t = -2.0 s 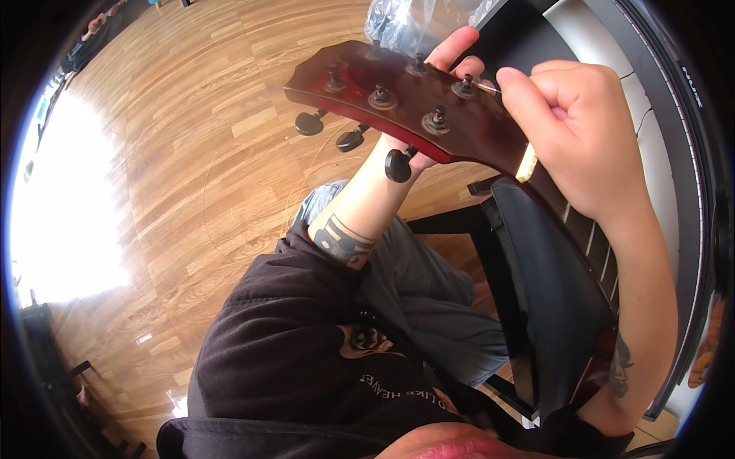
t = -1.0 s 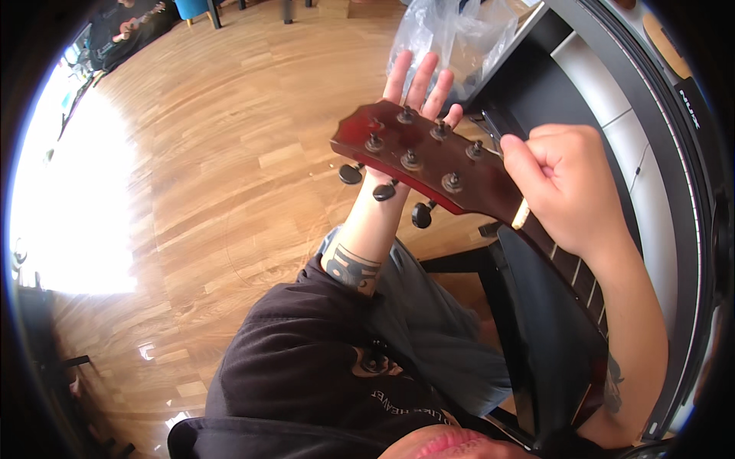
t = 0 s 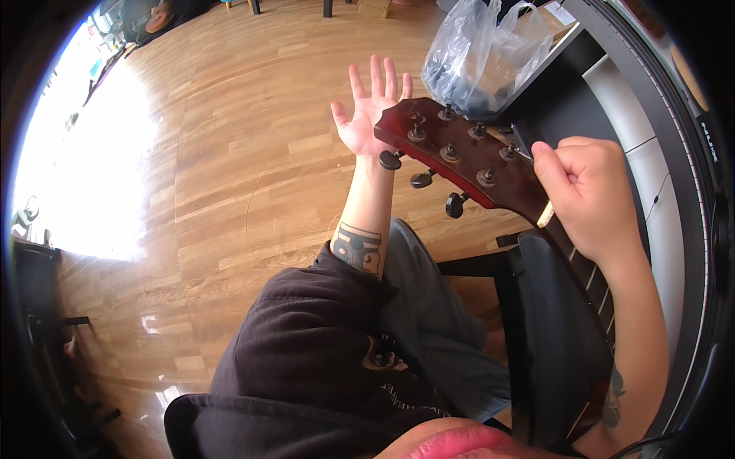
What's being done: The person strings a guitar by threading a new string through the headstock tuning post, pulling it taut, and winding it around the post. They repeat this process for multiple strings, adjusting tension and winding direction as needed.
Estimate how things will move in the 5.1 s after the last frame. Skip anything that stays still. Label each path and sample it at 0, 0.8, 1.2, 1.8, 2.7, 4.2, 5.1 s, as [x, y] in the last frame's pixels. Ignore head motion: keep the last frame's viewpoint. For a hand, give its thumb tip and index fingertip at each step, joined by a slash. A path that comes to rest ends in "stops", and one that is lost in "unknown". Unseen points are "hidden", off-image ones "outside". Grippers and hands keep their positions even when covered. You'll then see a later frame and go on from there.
dark red acoustic guitar: [518, 188] [517, 189] [522, 192] [514, 188] [491, 182] [513, 189] [509, 188]
left hand: [333, 100]/[349, 65] [332, 100]/[348, 66] [351, 97]/[372, 55] [348, 99]/[372, 54] [450, 107]/[466, 72] [451, 116]/[509, 101] [478, 124]/[512, 107]

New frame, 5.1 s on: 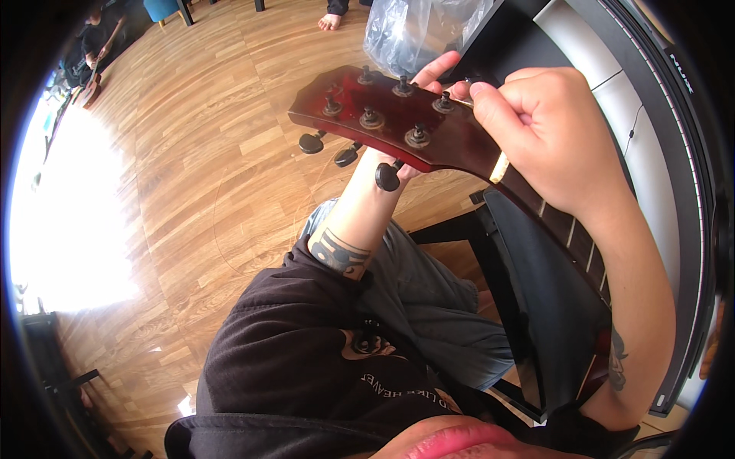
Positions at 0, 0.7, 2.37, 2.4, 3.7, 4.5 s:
left hand: [414, 82]/[454, 57] [387, 76]/[430, 42] [399, 85]/[442, 50] [403, 86]/[444, 51] [359, 64]/[424, 33] [354, 65]/[420, 31]

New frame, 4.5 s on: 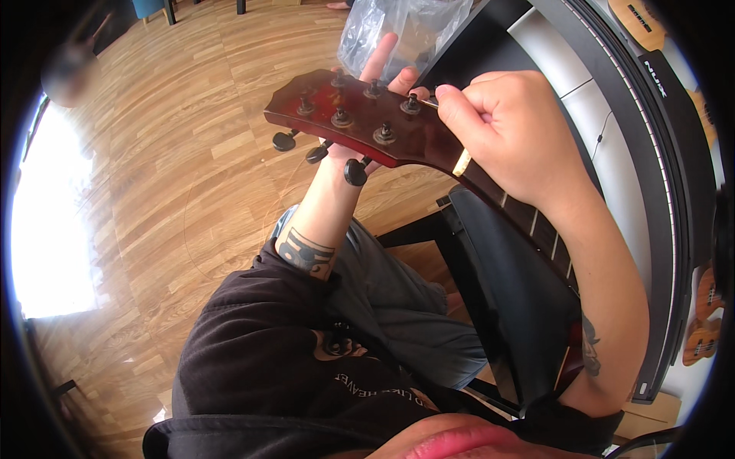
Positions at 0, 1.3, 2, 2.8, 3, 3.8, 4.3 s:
left hand: [327, 70]/[392, 38] [380, 96]/[407, 55] [379, 88]/[425, 67] [358, 85]/[422, 58] [363, 85]/[420, 65] [377, 87]/[427, 72] [392, 83]/[433, 78]
right hand: [446, 98]/[472, 126] [441, 104]/[463, 130] [455, 97]/[487, 131] [450, 96]/[486, 129] unknown

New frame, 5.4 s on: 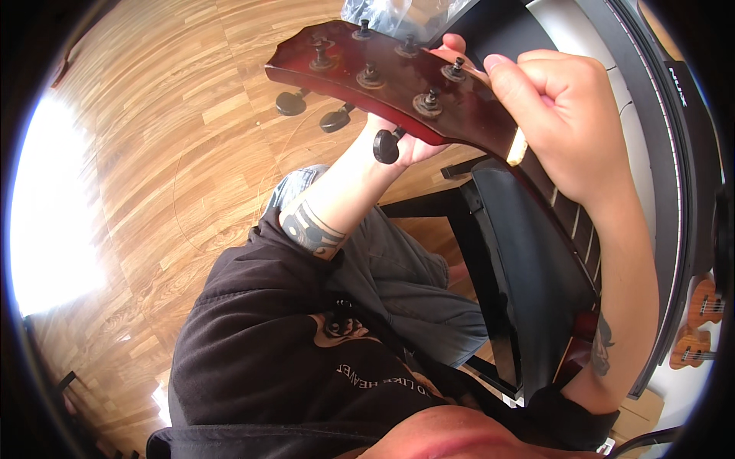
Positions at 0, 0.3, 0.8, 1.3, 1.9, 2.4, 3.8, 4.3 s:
left hand: [419, 44]/[448, 42] [404, 37]/[459, 43] [411, 43]/[457, 41] [406, 42]/[453, 39] [399, 40]/[463, 39] [381, 44]/[450, 31] [404, 43]/[453, 36] [401, 57]/[451, 43]
right hand: [490, 66]/[538, 111] [493, 67]/[541, 111] [491, 66]/[535, 108] [492, 67]/[525, 107] [494, 70]/[523, 111] [492, 72]/[520, 114] [488, 77]/[511, 114] [489, 76]/[510, 116]

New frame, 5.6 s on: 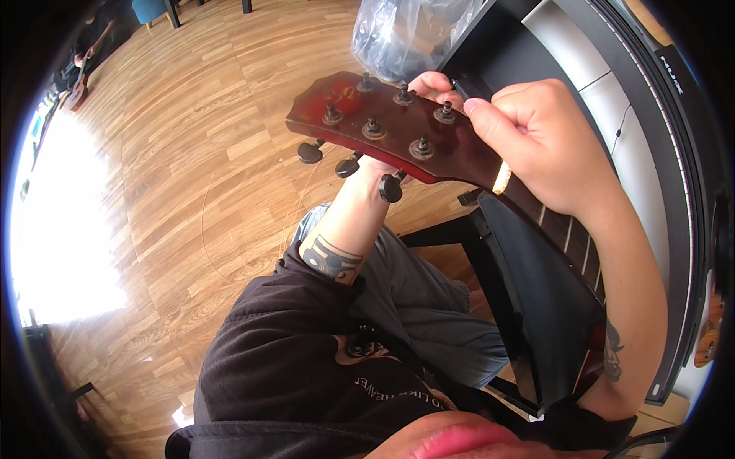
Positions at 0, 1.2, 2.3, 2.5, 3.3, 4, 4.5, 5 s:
thin metal guitar string: [462, 112] [459, 111] [461, 111] [461, 110] [462, 112] [459, 111] [457, 111] [467, 98]
left hand: [399, 96]/[435, 82] [398, 79]/[454, 60] [415, 74]/[429, 79] [424, 78]/[435, 79] [395, 92]/[450, 80] [382, 95]/[431, 66] [388, 93]/[448, 66] [395, 94]/[448, 73]
right hand: [475, 109]/[497, 142] [474, 109]/[509, 145] [474, 107]/[505, 141] [475, 106]/[504, 142] [477, 111]/[515, 146] [474, 110]/[514, 144] [472, 109]/[505, 146] [484, 94]/[492, 127]

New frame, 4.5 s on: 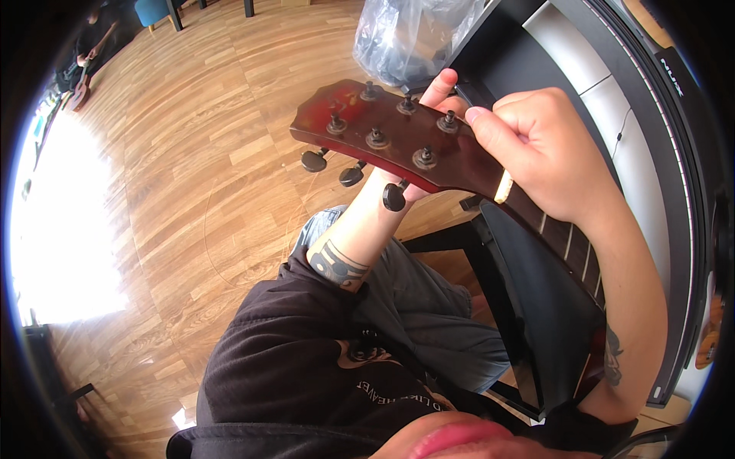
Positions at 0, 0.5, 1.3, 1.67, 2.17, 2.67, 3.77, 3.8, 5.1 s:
thin metal guitar string: [462, 119] [472, 107] [479, 111] [496, 108] [491, 121] [492, 126] [486, 126] [487, 126] [497, 126]
left hand: [394, 101]/[453, 73] [400, 101]/[453, 80] [371, 97]/[433, 72] [366, 94]/[431, 69] [372, 95]/[440, 76] [379, 97]/[442, 84] [387, 99]/[453, 88] [387, 100]/[454, 88] [406, 92]/[447, 53]
right hand: [476, 118]/[509, 154] [489, 102]/[496, 135] [498, 118]/[534, 157] [518, 132]/[522, 137] [524, 145]/[523, 146] [514, 141]/[535, 162] [510, 132]/[554, 173] [510, 133]/[553, 174] [522, 132]/[554, 166]

